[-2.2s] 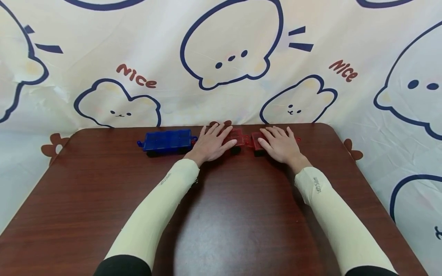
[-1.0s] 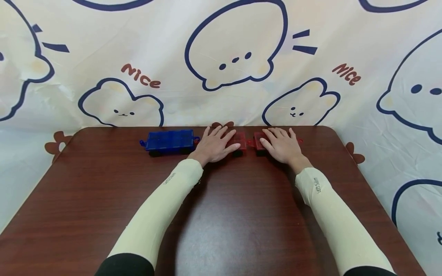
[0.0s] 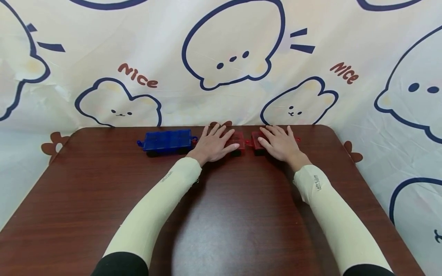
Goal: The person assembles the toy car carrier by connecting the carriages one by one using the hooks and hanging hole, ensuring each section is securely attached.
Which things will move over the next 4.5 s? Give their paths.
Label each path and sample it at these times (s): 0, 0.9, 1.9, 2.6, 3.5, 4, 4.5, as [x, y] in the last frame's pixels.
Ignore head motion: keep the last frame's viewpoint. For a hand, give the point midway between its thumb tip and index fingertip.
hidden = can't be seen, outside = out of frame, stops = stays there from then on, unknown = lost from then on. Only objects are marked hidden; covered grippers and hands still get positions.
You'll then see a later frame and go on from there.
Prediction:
left hand: [231, 137] [225, 134] [207, 131] unknown
right hand: [255, 133] [242, 131] [225, 131] unknown

